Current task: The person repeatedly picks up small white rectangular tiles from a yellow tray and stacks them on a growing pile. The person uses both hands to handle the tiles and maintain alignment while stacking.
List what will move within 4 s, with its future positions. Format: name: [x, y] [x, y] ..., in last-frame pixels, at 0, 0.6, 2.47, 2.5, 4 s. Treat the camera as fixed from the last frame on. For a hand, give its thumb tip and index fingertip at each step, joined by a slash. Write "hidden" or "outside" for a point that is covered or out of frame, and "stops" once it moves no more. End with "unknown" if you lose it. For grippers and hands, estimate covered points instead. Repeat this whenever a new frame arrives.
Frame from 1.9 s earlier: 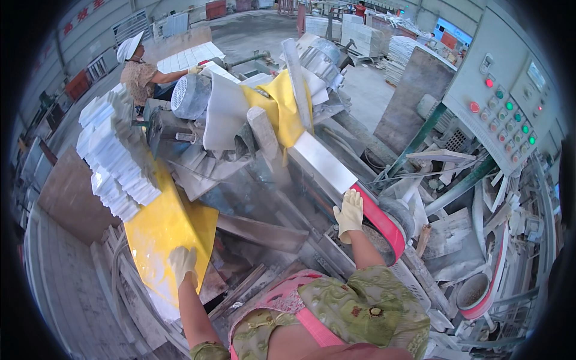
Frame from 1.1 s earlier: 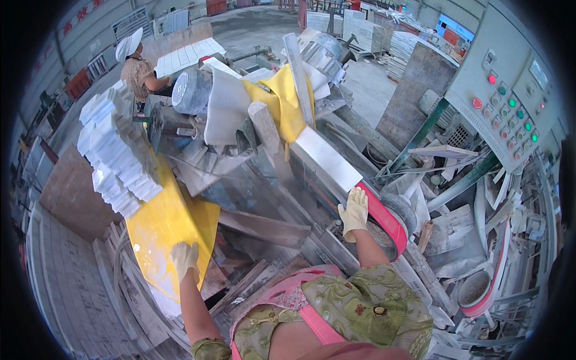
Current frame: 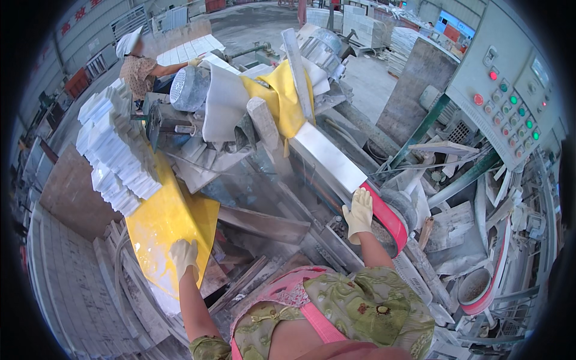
small stack of white tiles: hidden [184, 249] [172, 249] [169, 251] [172, 261]
white square tile: [351, 177] [347, 181] [187, 245] [181, 252] hidden
left hand: [194, 240]/[186, 248] [193, 243]/[191, 249] [185, 236]/[185, 245] [182, 237]/[183, 248] [177, 260]/[174, 259]
right hand: [345, 207]/[360, 189] [365, 201]/[368, 187] [211, 216]/[201, 207] [193, 229]/[187, 219] [270, 184]/[273, 169]

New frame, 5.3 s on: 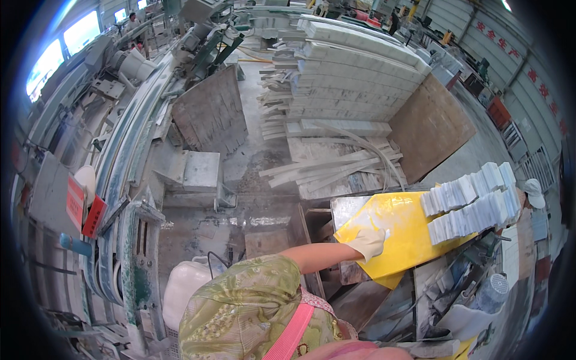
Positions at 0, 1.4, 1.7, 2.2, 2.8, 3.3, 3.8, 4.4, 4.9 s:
small stack of white tiles: [380, 236] [366, 226] [367, 222] [366, 217] [364, 215] [368, 221] [373, 222] [373, 216] [362, 218]
white square tile: hidden outside outside outside outside outside [402, 296] [368, 234] hidden
left hand: [378, 241]/[379, 235] [370, 234]/[365, 225] [373, 227]/[368, 220] [372, 222]/[368, 217] [373, 221]/[367, 215] [374, 228]/[366, 218] [379, 223]/[370, 220] [381, 227]/[372, 215] [367, 222]/[366, 204]
right hand: [386, 341]/[397, 347] outside outside outside outside outside [405, 302]/[401, 295] [367, 234]/[375, 228] [400, 347]/[404, 346]

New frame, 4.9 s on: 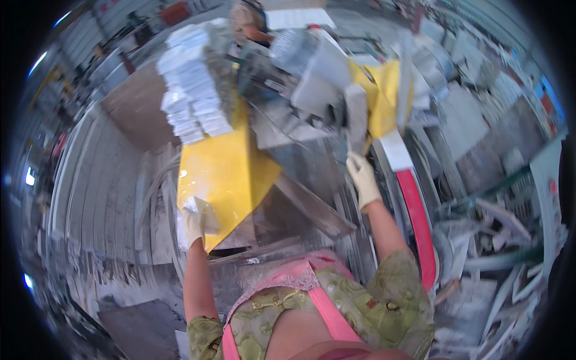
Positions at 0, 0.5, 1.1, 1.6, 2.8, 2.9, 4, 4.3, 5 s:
white square tile: [399, 157] [401, 158] [400, 155] [400, 166] [401, 171] [401, 171] [399, 161] [321, 166] [199, 205]
right hand: [347, 159]/[349, 152] [378, 147]/[394, 140] [380, 149]/[396, 139] [392, 177]/[405, 164] [396, 186]/[398, 165] [397, 188]/[399, 165] [397, 169]/[403, 161] [326, 161]/[323, 161] [203, 212]/[206, 193]

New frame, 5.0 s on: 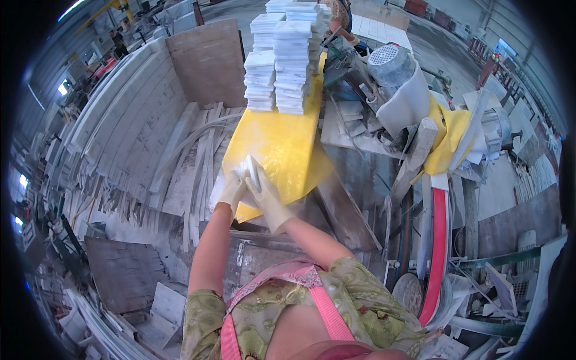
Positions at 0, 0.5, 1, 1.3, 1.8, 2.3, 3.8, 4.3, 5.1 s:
small stack of white tiles: [243, 178] [247, 173] [250, 184] [252, 181] [248, 180] [260, 177] [242, 185] [240, 190] [226, 192]
white square tile: [439, 182] [439, 182] [439, 182] [439, 182] [439, 182] [439, 182] [439, 182] [442, 197] [440, 191]
left hand: [244, 172]/[237, 174] [260, 177]/[239, 175] [256, 191]/[238, 179] [261, 185]/[234, 169] [260, 179]/[248, 180] [260, 182]/[249, 178] [250, 184]/[235, 175] [244, 185]/[228, 171] [229, 189]/[213, 173]
right hand: [247, 180]/[256, 163] [249, 195]/[258, 168] [264, 167]/[268, 156] [253, 169]/[251, 165] [258, 170]/[253, 170] [267, 185]/[267, 174] [241, 170]/[242, 165] [429, 189]/[438, 188] [424, 177]/[442, 178]

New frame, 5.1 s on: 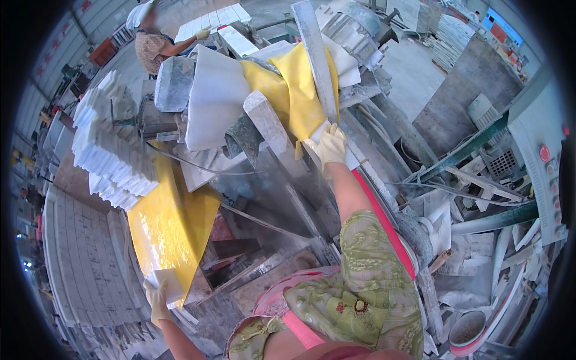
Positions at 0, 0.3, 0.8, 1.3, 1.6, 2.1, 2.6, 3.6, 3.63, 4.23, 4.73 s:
white square tile: [331, 146] [330, 145] [335, 155] [348, 181] [344, 172] [337, 160] [338, 162] [162, 282] [161, 284] hidden hidden
left hand: [163, 282]/[146, 277] [165, 280]/[147, 276] [165, 276]/[148, 271] [157, 273]/[149, 274] [156, 273]/[148, 277] [159, 275]/[148, 279] [160, 276]/[148, 279] [160, 269]/[156, 277] [160, 269]/[156, 277] [166, 275]/[161, 280] [171, 279]/[161, 286]
right hand: [308, 141]/[331, 125] [313, 147]/[334, 131] [326, 159]/[344, 143] [357, 202]/[351, 173] [349, 185]/[347, 165] [341, 178]/[338, 152] [341, 173]/[334, 148] [168, 263]/[175, 259] [167, 267]/[173, 261] [186, 291]/[161, 256] [184, 291]/[154, 259]

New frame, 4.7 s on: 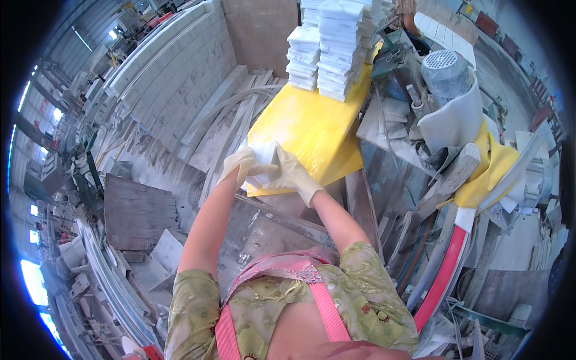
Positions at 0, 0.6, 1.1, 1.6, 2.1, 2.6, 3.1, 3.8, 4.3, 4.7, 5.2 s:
small stack of white tiles: [264, 162] [259, 163] [244, 165] [290, 26] [313, 23] [315, 25] [314, 24] hidden hidden hidden hidden
left hand: [274, 169]/[251, 161] [264, 165]/[254, 159] [234, 160]/[246, 162] [277, 19]/[286, 28] [307, 10]/[306, 24] [304, 14]/[305, 23] [271, 112]/[276, 107] [287, 172]/[285, 158] [292, 171]/[291, 163] stops
right hand: [266, 187]/[275, 139] [280, 182]/[291, 154] [288, 164]/[297, 146] [291, 170]/[299, 153] [289, 168]/[297, 153] [289, 167]/[297, 153] [291, 169]/[298, 153] [326, 172]/[334, 160] [412, 276]/[410, 280] [403, 285]/[405, 286] [408, 286]/[410, 288]

